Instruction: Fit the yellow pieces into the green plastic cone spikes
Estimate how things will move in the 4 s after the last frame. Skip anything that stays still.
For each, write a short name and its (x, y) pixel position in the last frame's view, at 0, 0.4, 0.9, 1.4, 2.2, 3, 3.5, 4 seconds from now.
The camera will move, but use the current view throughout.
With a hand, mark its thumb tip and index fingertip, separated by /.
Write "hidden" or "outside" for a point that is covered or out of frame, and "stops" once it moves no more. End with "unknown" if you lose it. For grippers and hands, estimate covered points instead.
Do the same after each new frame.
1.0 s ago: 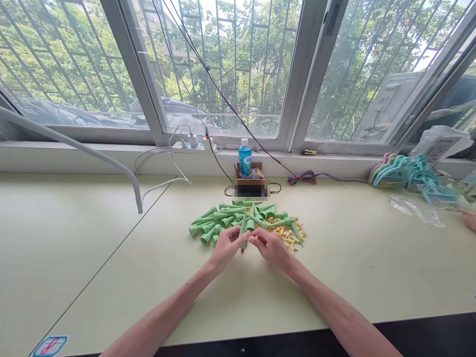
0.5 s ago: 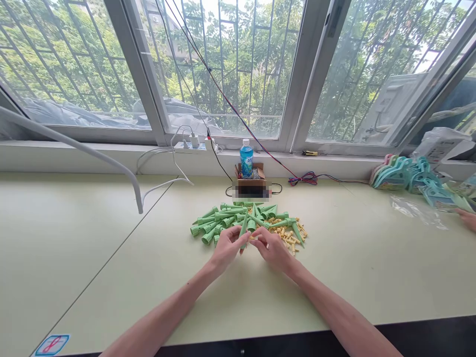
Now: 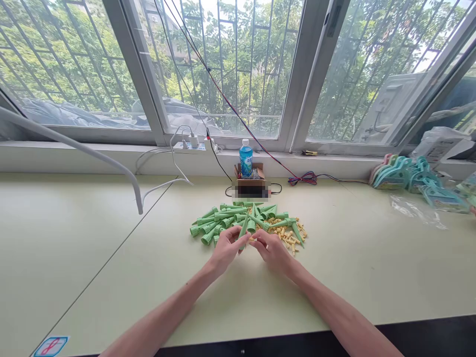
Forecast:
green plastic cone spike: (244, 229) (244, 229) (244, 229) (244, 230) (251, 246) (255, 246) (253, 239) (258, 243)
left hand: (251, 234)/(250, 239) (252, 235)/(249, 240) (252, 235)/(249, 242) (253, 235)/(249, 242) (260, 247)/(259, 251) (253, 237)/(257, 237) (247, 232)/(252, 237) (244, 229)/(247, 228)
right hand: (252, 241)/(254, 246) (252, 242)/(254, 248) (252, 242)/(256, 250) (252, 241)/(257, 251) (257, 234)/(256, 238) (258, 235)/(259, 244) (253, 241)/(258, 248) (261, 235)/(260, 240)

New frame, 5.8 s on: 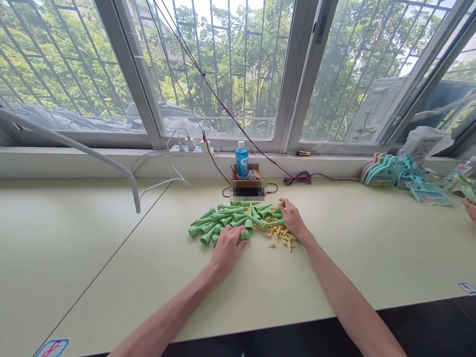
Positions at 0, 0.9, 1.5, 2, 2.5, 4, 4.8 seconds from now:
green plastic cone spike: (243, 236) (245, 237) (240, 237) (235, 241) (235, 241) (250, 241) (249, 239)
left hand: (245, 240)/(248, 231) (249, 241)/(250, 231) (243, 233)/(246, 227) (236, 199)/(233, 194) (236, 199)/(234, 195) (252, 250)/(252, 242) (249, 247)/(248, 249)
right hand: (281, 205)/(278, 201) (279, 210)/(278, 206) (252, 235)/(248, 237) (249, 242)/(244, 243) (250, 242)/(244, 243) (253, 232)/(256, 240) (269, 217)/(268, 226)

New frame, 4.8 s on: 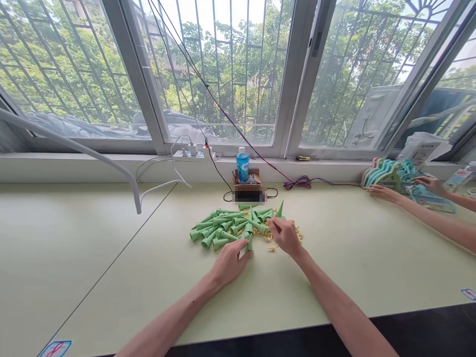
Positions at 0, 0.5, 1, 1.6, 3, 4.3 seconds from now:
left hand: (250, 252)/(249, 253) (250, 252)/(249, 252) (251, 252)/(249, 253) (251, 252)/(249, 253) (251, 253)/(250, 252) (247, 237)/(245, 245)
right hand: (269, 221)/(269, 231) (267, 229)/(275, 241) (265, 232)/(271, 242) (263, 234)/(267, 239) (265, 235)/(266, 239) (252, 242)/(255, 247)

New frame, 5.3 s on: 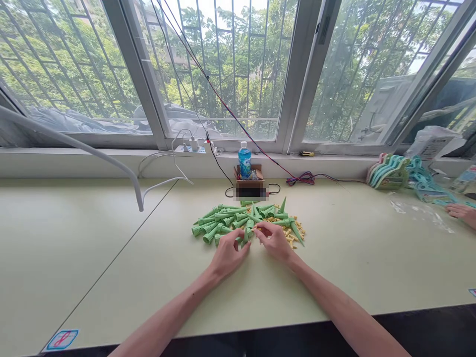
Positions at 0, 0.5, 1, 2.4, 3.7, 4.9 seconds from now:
left hand: (249, 243)/(245, 242) (251, 243)/(248, 230) (252, 240)/(251, 241) (249, 235)/(246, 241) (248, 233)/(249, 241) (249, 235)/(245, 242)
right hand: (255, 230)/(253, 231) (253, 236)/(254, 242) (251, 238)/(253, 241) (258, 226)/(260, 233) (251, 237)/(253, 242) (252, 236)/(254, 243)

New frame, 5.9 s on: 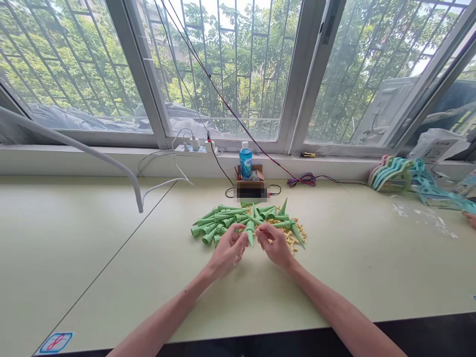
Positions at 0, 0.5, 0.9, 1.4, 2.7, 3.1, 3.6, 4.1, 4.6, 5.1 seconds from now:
green plastic cone spike: (250, 236) (253, 248) (250, 244) (253, 231) (251, 239) (253, 239) (253, 249) (249, 238) (251, 232) (250, 239)
left hand: (249, 233)/(248, 230) (251, 241)/(249, 233) (249, 244)/(253, 233) (240, 229)/(245, 250) (249, 243)/(257, 235) (245, 229)/(245, 233) (252, 239)/(247, 242) (251, 242)/(253, 234) (245, 231)/(246, 241) (249, 236)/(249, 248)

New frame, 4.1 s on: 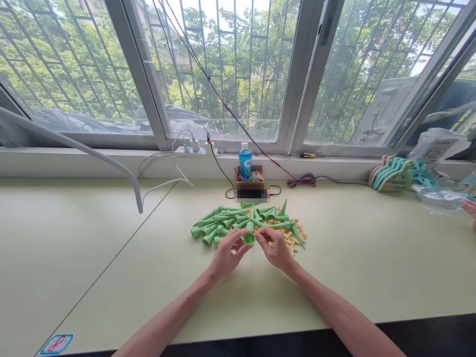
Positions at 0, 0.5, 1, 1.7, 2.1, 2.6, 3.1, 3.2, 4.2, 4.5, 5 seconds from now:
green plastic cone spike: (249, 239) (251, 233) (251, 240) (252, 236) (250, 234) (254, 248) (251, 242) (251, 242) (248, 237) stops
left hand: (251, 243)/(254, 235) (245, 232)/(246, 242) (249, 236)/(249, 249) (251, 245)/(253, 240) (248, 233)/(249, 255) (253, 244)/(247, 253) (251, 243)/(249, 239) (252, 242)/(249, 236) (244, 232)/(258, 254) (246, 235)/(253, 251) (245, 233)/(253, 266)

